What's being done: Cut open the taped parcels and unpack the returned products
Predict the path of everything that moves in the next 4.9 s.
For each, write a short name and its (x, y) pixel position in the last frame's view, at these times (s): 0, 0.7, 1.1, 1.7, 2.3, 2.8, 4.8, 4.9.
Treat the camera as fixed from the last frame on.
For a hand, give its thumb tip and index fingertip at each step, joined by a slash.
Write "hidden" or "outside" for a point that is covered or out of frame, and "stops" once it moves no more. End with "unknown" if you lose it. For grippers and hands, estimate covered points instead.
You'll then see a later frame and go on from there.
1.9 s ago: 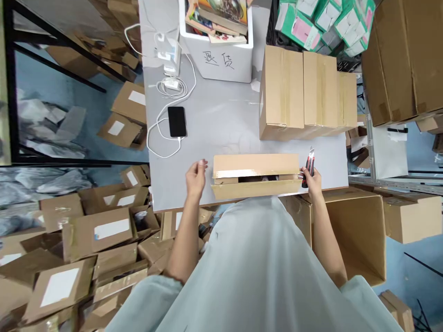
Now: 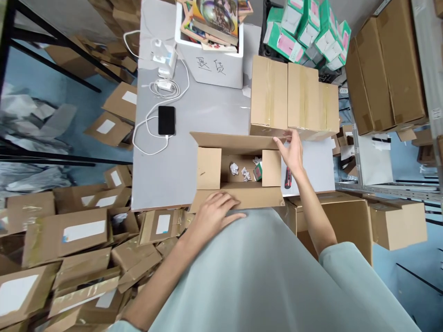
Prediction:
cardboard box with paper filler: (240, 169) (236, 172) (238, 171) (248, 170) (248, 171) (227, 176) stops
green and pink product box: (258, 169) (258, 170) (268, 170) (271, 171) (250, 170) (220, 178) (236, 173) (237, 174)
left hand: (242, 209)/(240, 205) (255, 178)/(262, 168) (258, 175)/(265, 158) (262, 175)/(273, 164) (239, 177)/(242, 162) (184, 191)/(189, 167) (218, 160)/(223, 161) (217, 161)/(221, 160)
right hand: (275, 136)/(280, 131) (260, 174)/(268, 169) (274, 179)/(277, 171) (288, 178)/(285, 174) (286, 178)/(284, 177) (270, 175)/(266, 160) (246, 174)/(242, 167) (248, 174)/(244, 167)

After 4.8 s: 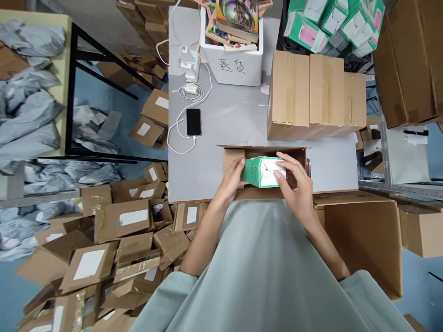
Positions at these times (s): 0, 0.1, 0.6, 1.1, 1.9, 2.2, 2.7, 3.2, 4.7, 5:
green and pink product box: (264, 172) (265, 172) (262, 161) (257, 173) (266, 162) (254, 152) (266, 161) (267, 157) (267, 156) (265, 159)
left hand: (244, 158)/(247, 159) (244, 159)/(245, 158) (225, 161)/(234, 150) (252, 191)/(239, 161) (262, 193)/(252, 158) (255, 178)/(243, 156) (253, 185)/(247, 165) (261, 181)/(247, 166) (268, 187)/(257, 161) (264, 183)/(264, 171)
right hand: (276, 173)/(272, 166) (278, 173)/(273, 165) (298, 163)/(297, 160) (284, 165)/(276, 165) (265, 167)/(250, 173) (271, 165)/(270, 151) (274, 162)/(295, 131) (265, 158)/(288, 131) (263, 166)/(281, 136) (268, 168)/(277, 138)

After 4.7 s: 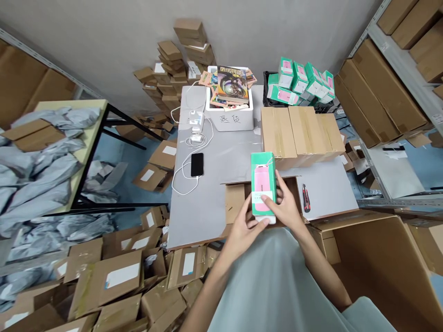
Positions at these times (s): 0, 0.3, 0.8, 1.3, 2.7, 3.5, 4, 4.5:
green and pink product box: (264, 187) (263, 190) (266, 187) (256, 188) (267, 188) (263, 218) (278, 204) (284, 181)
left hand: (268, 216)/(256, 193) (264, 212)/(263, 201) (260, 215)/(255, 199) (262, 212)/(251, 203) (269, 213)/(256, 196) (247, 183)/(258, 187) (244, 184)/(255, 180) (281, 201)/(286, 176)
right hand: (261, 197)/(274, 169) (266, 198)/(270, 171) (265, 198)/(275, 169) (259, 201)/(274, 175) (264, 196)/(280, 167) (260, 222)/(264, 197) unknown

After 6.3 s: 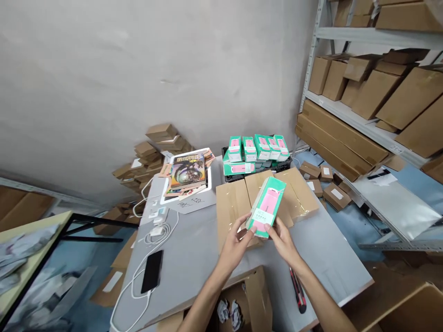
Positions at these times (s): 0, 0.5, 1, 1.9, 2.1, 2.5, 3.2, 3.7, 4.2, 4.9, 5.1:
cardboard box with paper filler: (225, 309) (225, 309) (225, 309) (225, 309) (225, 309) (225, 309) (231, 331) outside hidden hidden hidden
green and pink product box: (267, 207) (239, 166) (198, 161) (232, 141) stops
left hand: (256, 225)/(252, 216) (238, 185)/(232, 180) (197, 173)/(193, 173) (228, 148)/(226, 149) (217, 159)/(216, 159) (124, 328)/(131, 324) outside unknown
right hand: (264, 223)/(261, 213) (242, 183)/(241, 172) (197, 171)/(202, 165) (236, 142)/(240, 145) (241, 149)/(246, 151) (280, 254)/(282, 245) (269, 326)/(271, 313) outside unknown

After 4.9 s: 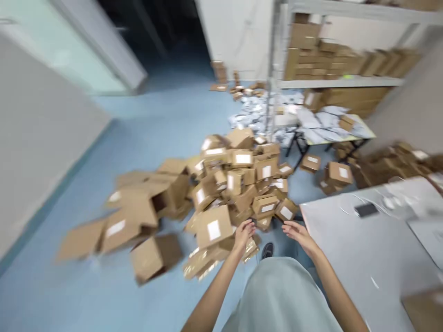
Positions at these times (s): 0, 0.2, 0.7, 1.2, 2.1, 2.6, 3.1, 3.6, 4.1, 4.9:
small taped cardboard parcel: outside outside outside outside outside outside outside (395, 310) (401, 306) (385, 292)
left hand: (254, 220)/(251, 221) (299, 220)/(296, 217) (404, 306)/(393, 294) outside outside outside outside (365, 253)/(359, 254) (370, 256)/(366, 262) (357, 251)/(353, 253)
right hand: (286, 227)/(283, 224) (336, 246)/(330, 240) outside outside outside outside outside outside outside outside

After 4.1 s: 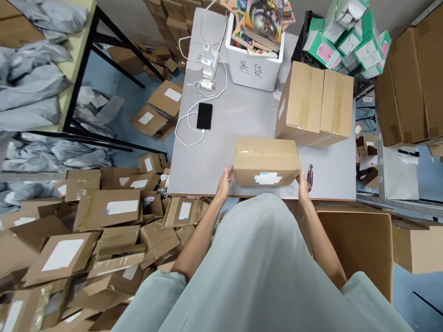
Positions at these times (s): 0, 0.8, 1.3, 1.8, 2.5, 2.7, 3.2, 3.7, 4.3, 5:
small taped cardboard parcel: (267, 162) (260, 164) (260, 164) (260, 170) (257, 171) (258, 171) (260, 169) (258, 171) (258, 166) (258, 174)
left hand: (226, 167)/(236, 166) (223, 171)/(229, 170) (225, 174)/(234, 173) (230, 170)/(231, 169) (216, 175)/(223, 175) (221, 177)/(230, 177) (226, 174)/(231, 172) (226, 171)/(231, 173) (229, 181)/(232, 178) (229, 170)/(230, 171)
right hand: (303, 170)/(292, 166) (297, 168)/(289, 170) (293, 173)/(283, 174) (288, 173)/(286, 173) (290, 180)/(288, 176) (281, 187)/(279, 181) (289, 178)/(285, 182) (289, 174)/(285, 181) (283, 185)/(281, 183) (286, 175)/(285, 185)

